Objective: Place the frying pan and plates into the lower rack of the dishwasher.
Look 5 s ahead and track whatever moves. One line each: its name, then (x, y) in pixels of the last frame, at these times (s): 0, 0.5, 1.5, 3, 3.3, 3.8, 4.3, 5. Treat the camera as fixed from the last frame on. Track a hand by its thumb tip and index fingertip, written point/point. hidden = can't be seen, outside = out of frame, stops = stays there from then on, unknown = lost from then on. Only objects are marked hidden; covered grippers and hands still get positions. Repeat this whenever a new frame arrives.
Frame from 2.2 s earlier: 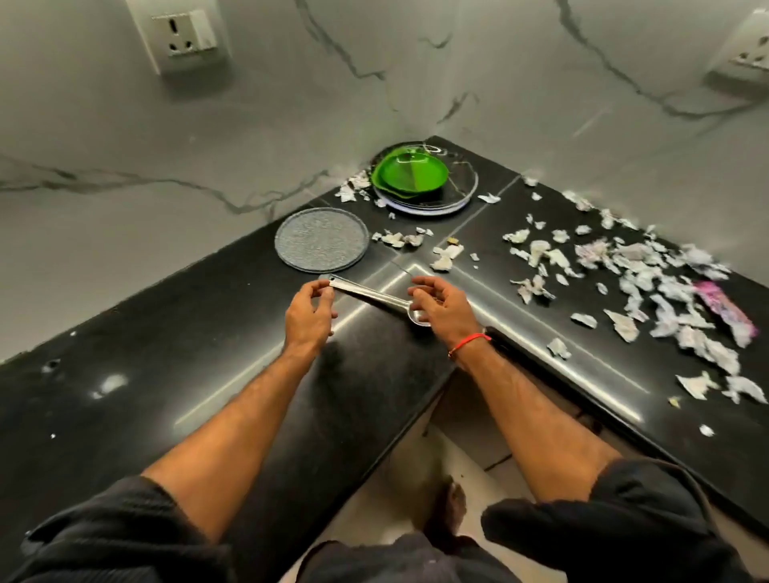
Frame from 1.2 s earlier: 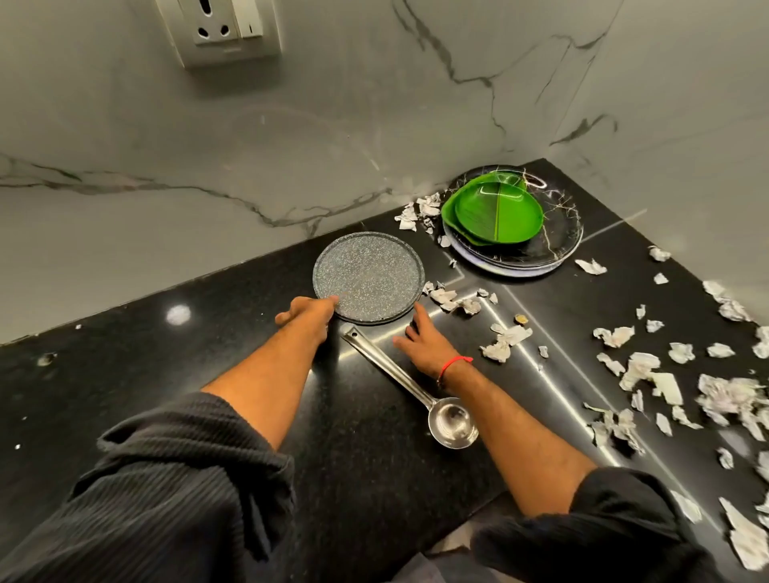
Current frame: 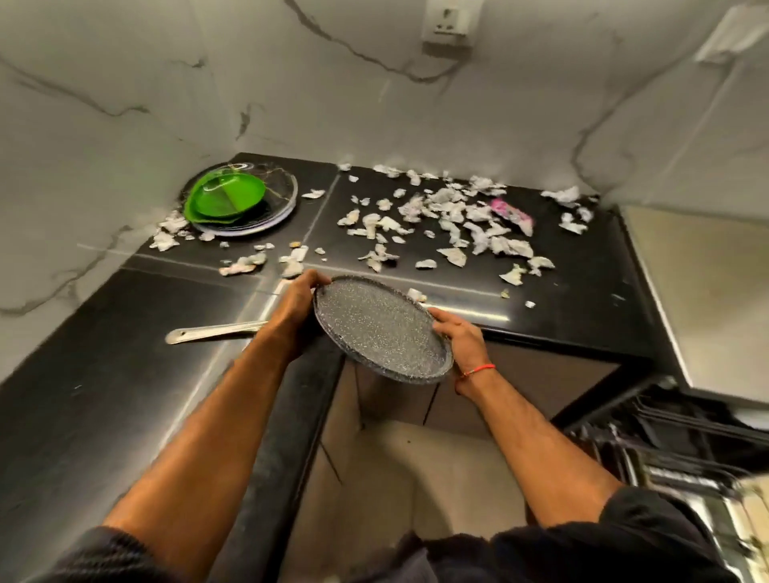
grey speckled plate: (382, 328) (650, 426) (704, 502) (657, 500) (654, 496) (654, 490) (646, 489) (642, 496)
left hand: (340, 283)/(347, 296) (626, 369)/(619, 375) (696, 460)/(684, 446) (655, 463)/(651, 467) (664, 467)/(652, 462) (677, 466)/(665, 461) (670, 469)/(657, 450) (654, 472)/(653, 458)
right hand: (440, 334)/(433, 317) (690, 474)/(684, 448) (742, 559)/(730, 555) (683, 530)/(682, 541) (672, 527)/(677, 538) (678, 536)/(677, 538) (675, 539)/(676, 543) (664, 543)/(672, 552)

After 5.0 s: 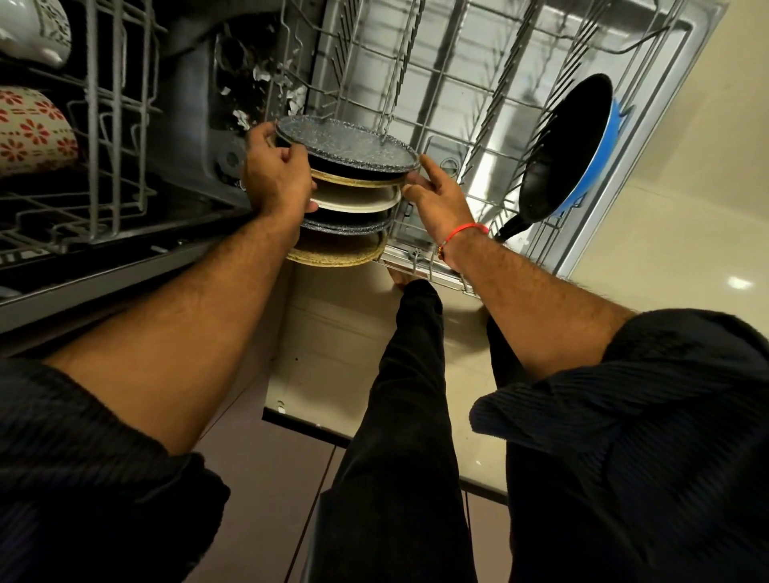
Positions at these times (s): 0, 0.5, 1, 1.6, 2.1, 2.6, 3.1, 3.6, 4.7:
left hand: (293, 149)/(270, 127) (285, 223)/(260, 187) outside outside outside outside outside outside outside
right hand: (405, 201)/(423, 166) (410, 229)/(405, 187) (184, 565)/(158, 511) outside outside outside outside outside outside

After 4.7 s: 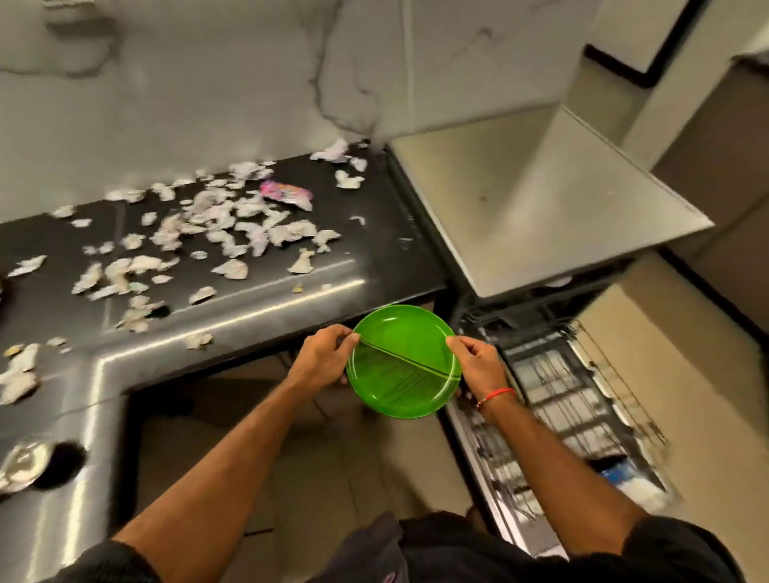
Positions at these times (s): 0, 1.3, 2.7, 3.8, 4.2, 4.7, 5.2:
round green plate: (404, 361) (565, 358) (537, 365) stops
left hand: (355, 335)/(356, 344) (542, 337)/(548, 332) (514, 349)/(527, 332) (315, 353)/(321, 318) (40, 437)/(29, 403) outside outside
right hand: (448, 342)/(442, 349) (581, 384)/(584, 376) (551, 401)/(562, 388) (367, 327)/(349, 319) (124, 365)/(99, 358) outside outside

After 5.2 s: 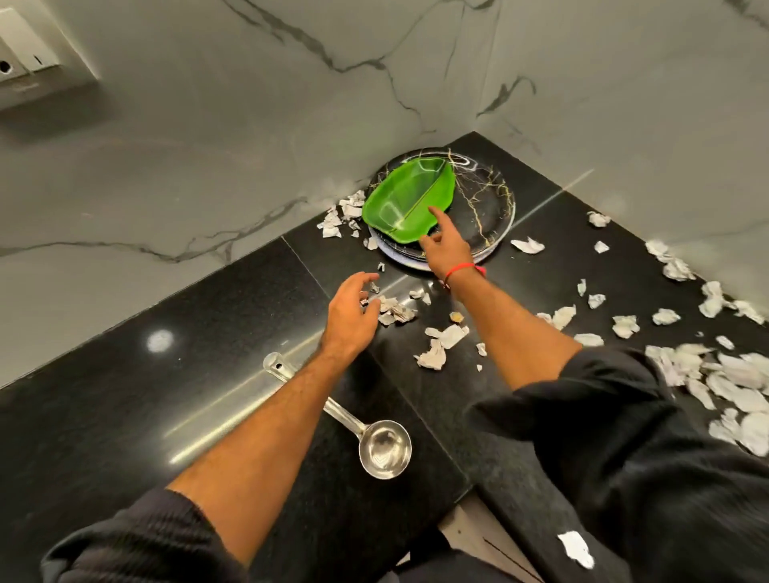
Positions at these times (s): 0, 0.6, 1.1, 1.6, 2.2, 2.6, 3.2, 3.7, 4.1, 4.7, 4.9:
green leaf-shaped plate: (408, 198) (412, 202) (460, 301) outside outside hidden hidden outside outside outside outside
left hand: (375, 302)/(376, 278) (359, 304)/(361, 281) (382, 344)/(389, 320) (555, 509)/(563, 482) outside outside outside outside outside outside outside
right hand: (423, 240)/(428, 214) (418, 241)/(426, 229) (500, 335)/(493, 336) outside outside unknown

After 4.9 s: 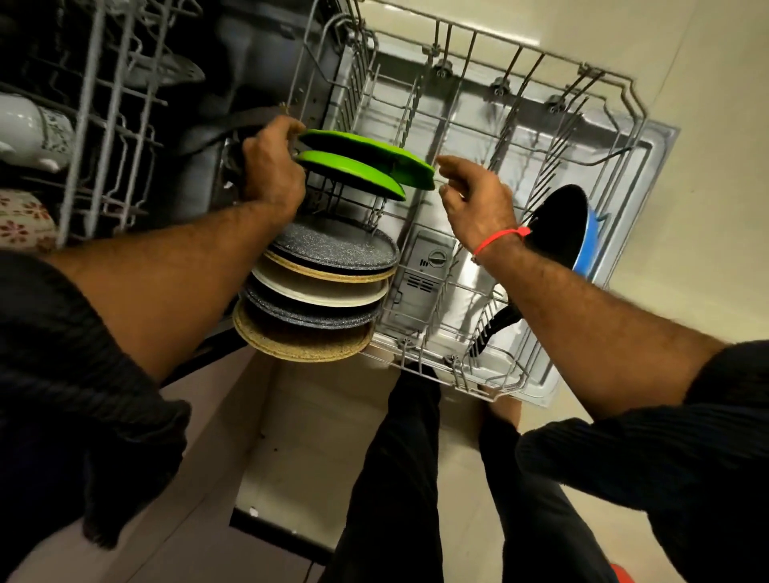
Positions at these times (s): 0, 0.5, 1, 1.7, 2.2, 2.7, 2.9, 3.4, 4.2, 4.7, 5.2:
left hand: (278, 165)/(297, 132) (253, 398)/(251, 328) unknown
right hand: (446, 195)/(439, 166) (408, 350)/(368, 308) unknown

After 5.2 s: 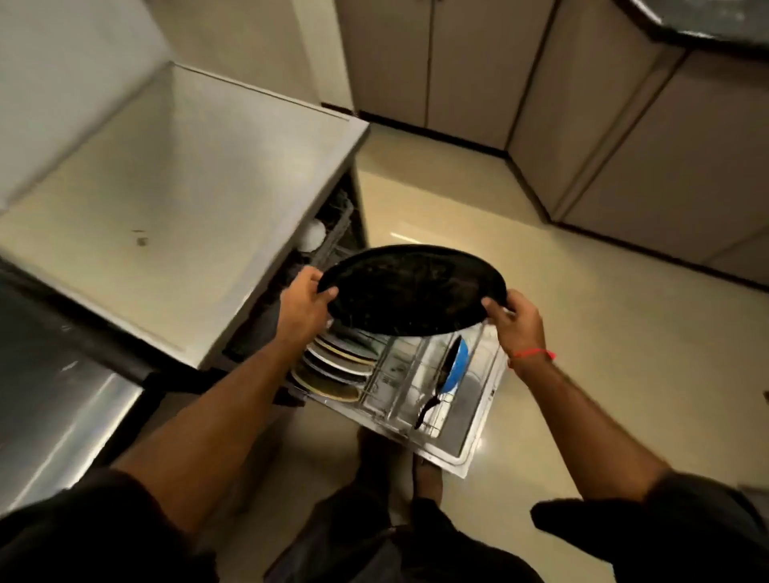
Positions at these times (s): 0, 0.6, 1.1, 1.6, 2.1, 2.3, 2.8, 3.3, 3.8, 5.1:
black plate with gold veins: (412, 290) (458, 277) (454, 288) (450, 283) (450, 290) (450, 290) (450, 290) hidden hidden hidden
left hand: (335, 289)/(326, 289) (413, 264)/(413, 257) (412, 277)/(415, 272) (398, 300)/(408, 275) (389, 337)/(392, 316) (363, 357)/(364, 338) (149, 513)/(138, 486) outside outside outside
right hand: (484, 300)/(486, 299) (503, 301)/(502, 296) (493, 307)/(491, 301) (486, 316)/(491, 299) (446, 334)/(441, 325) (415, 341)/(405, 333) (204, 446)/(183, 451) outside outside outside

